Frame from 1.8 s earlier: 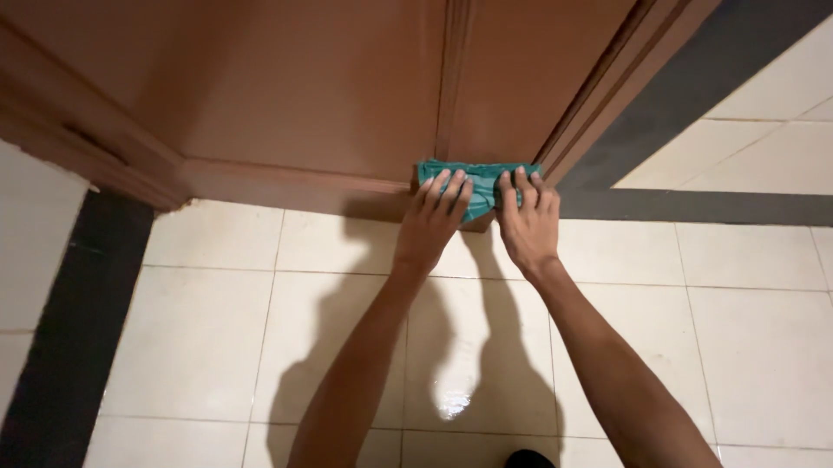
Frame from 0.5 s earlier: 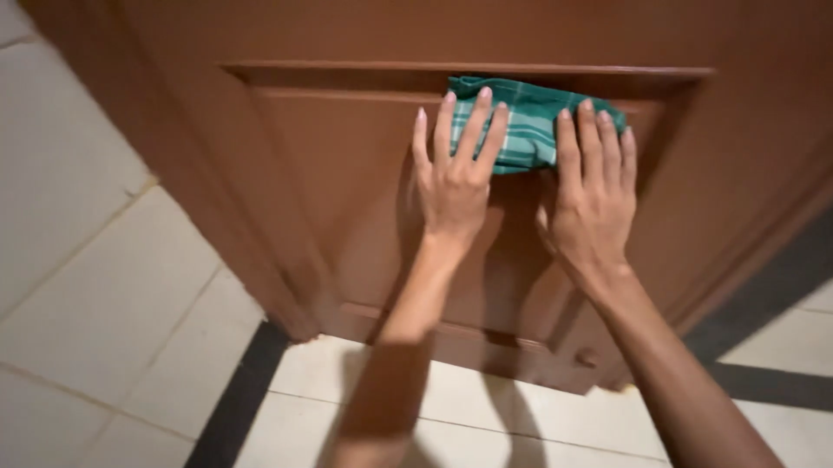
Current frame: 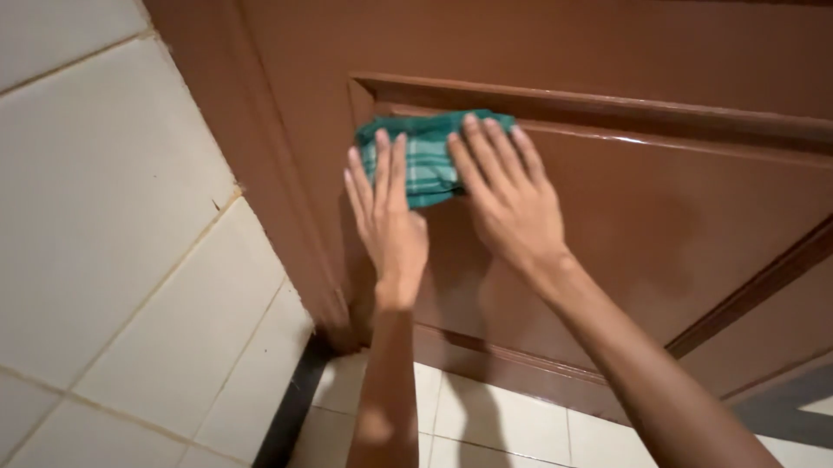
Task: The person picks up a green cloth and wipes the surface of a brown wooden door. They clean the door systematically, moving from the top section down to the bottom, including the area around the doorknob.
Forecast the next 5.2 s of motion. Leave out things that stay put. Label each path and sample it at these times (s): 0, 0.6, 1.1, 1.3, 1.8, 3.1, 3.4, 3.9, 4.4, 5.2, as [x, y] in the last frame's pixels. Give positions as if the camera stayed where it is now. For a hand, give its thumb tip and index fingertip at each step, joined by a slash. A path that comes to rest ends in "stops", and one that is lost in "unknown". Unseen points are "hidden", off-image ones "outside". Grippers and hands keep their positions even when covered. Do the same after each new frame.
green striped cloth: [432, 156] [501, 149] [635, 182] [615, 200] [487, 189] [629, 210] [574, 236] [472, 237] [462, 241] [528, 260]
left hand: [398, 210]/[399, 136] [463, 206]/[468, 130] [566, 215]/[627, 160] [547, 225]/[612, 175] [436, 232]/[464, 166] [574, 234]/[626, 196] [532, 257]/[568, 226] [430, 274]/[457, 221] [439, 278]/[449, 232] [488, 283]/[526, 251]
right hand: [481, 183]/[458, 134] [564, 175]/[536, 120] [632, 242]/[667, 186] [598, 251]/[650, 201] [501, 244]/[509, 180] [648, 253]/[666, 207] [576, 276]/[599, 235] [500, 281]/[496, 230] [500, 267]/[476, 232] [524, 298]/[543, 262]

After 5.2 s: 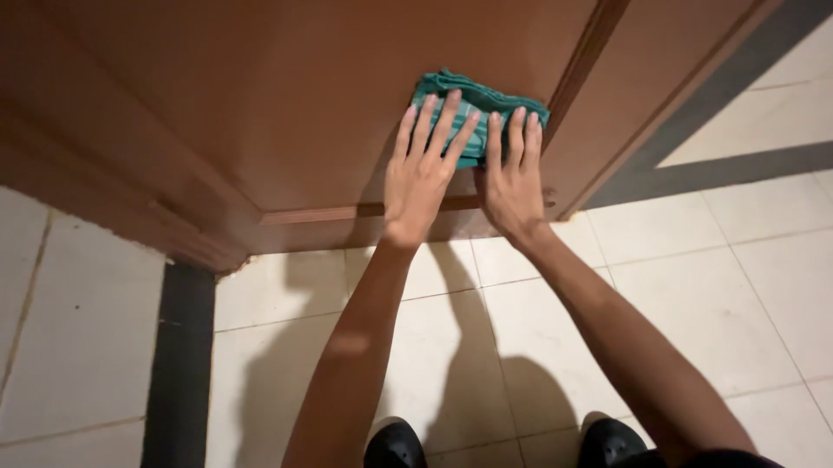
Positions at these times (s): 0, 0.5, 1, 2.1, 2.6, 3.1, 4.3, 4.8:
green striped cloth: [480, 120] [402, 98] [339, 129] [474, 117] [449, 25] outside outside outside
left hand: [438, 152]/[474, 107] [362, 141]/[386, 83] [334, 173]/[321, 128] [432, 145]/[451, 112] [409, 58]/[426, 14] [423, 12]/outside [386, 54]/outside [416, 67]/outside
right hand: [482, 165]/[497, 119] [428, 160]/[420, 99] [375, 157]/[334, 122] [485, 166]/[497, 107] [467, 85]/[473, 6] [481, 48]/outside [474, 28]/outside [489, 25]/outside

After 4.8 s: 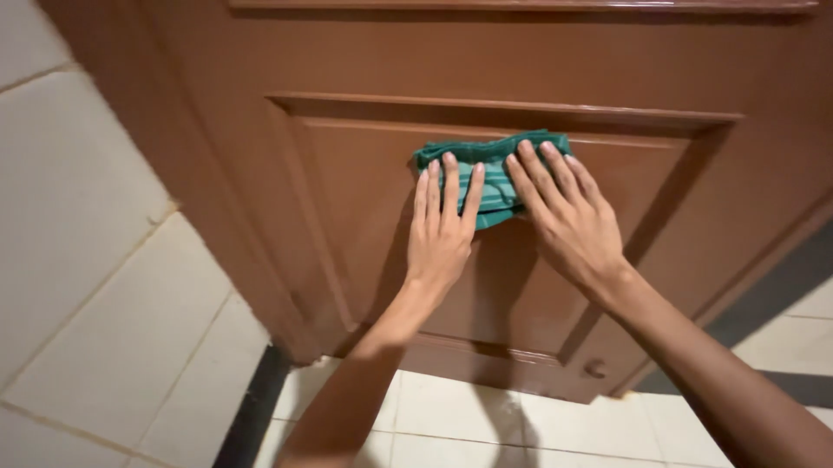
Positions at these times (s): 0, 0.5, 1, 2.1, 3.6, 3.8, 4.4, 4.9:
green striped cloth: [492, 177] [539, 173] [527, 172] [507, 225] [582, 224] stops
left hand: [468, 230]/[477, 165] [506, 192]/[531, 154] [489, 190]/[519, 152] [461, 260]/[490, 212] [531, 245]/[575, 211] stops
right hand: [544, 203]/[515, 157] [542, 246]/[563, 174] [529, 234]/[552, 172] [557, 277]/[528, 217] [579, 272]/[599, 219] [582, 271]/[597, 218] [582, 273]/[595, 216] [573, 275]/[598, 217]

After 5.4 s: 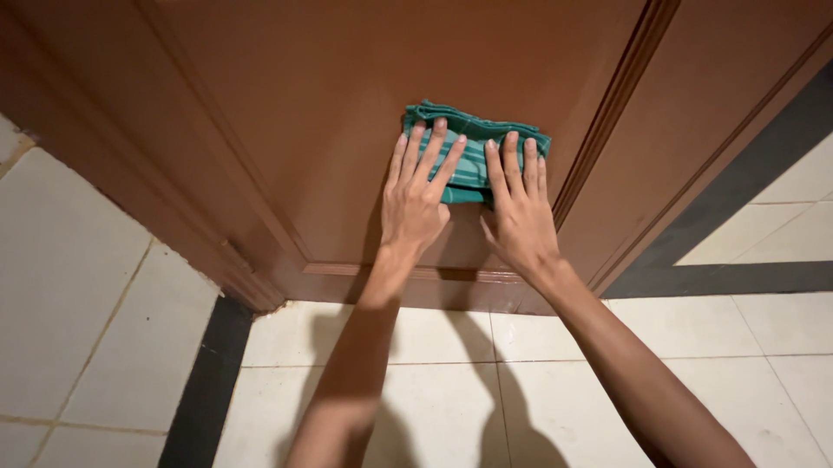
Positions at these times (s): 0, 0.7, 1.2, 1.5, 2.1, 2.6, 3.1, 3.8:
green striped cloth: [475, 153] [477, 154] [492, 115] [484, 152] [473, 143] [531, 102] [492, 156] [428, 168]
left hand: [428, 185]/[461, 137] [428, 187]/[464, 138] [441, 161]/[480, 97] [433, 185]/[468, 137] [432, 189]/[455, 128] [482, 136]/[533, 87] [451, 190]/[483, 143] [396, 213]/[414, 154]
right hand: [484, 214]/[494, 145] [490, 212]/[495, 145] [517, 186]/[518, 109] [487, 205]/[502, 139] [523, 185]/[496, 123] [526, 176]/[560, 114] [494, 207]/[511, 146] [467, 202]/[438, 155]

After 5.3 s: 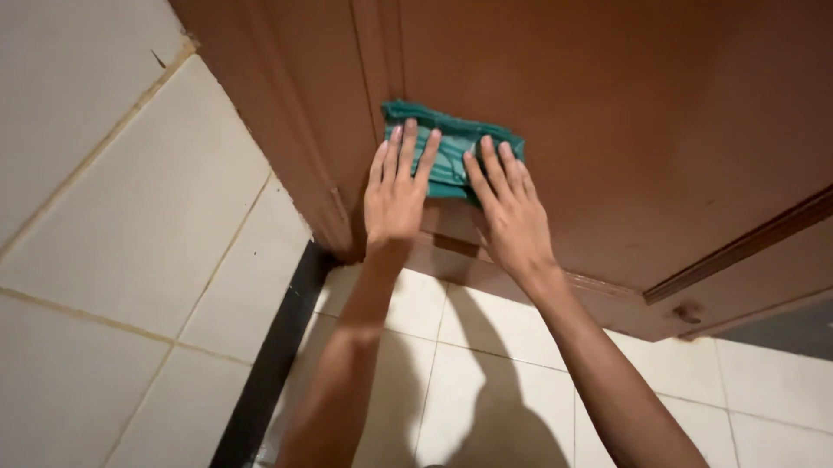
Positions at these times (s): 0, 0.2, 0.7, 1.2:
green striped cloth: [453, 151] [454, 153] [492, 160] [518, 153]
left hand: [414, 173]/[434, 129] [412, 180]/[434, 134] [444, 186]/[475, 143] [468, 180]/[501, 135]
right hand: [481, 216]/[470, 155] [493, 203]/[473, 153] [522, 209]/[512, 159] [534, 202]/[536, 150]

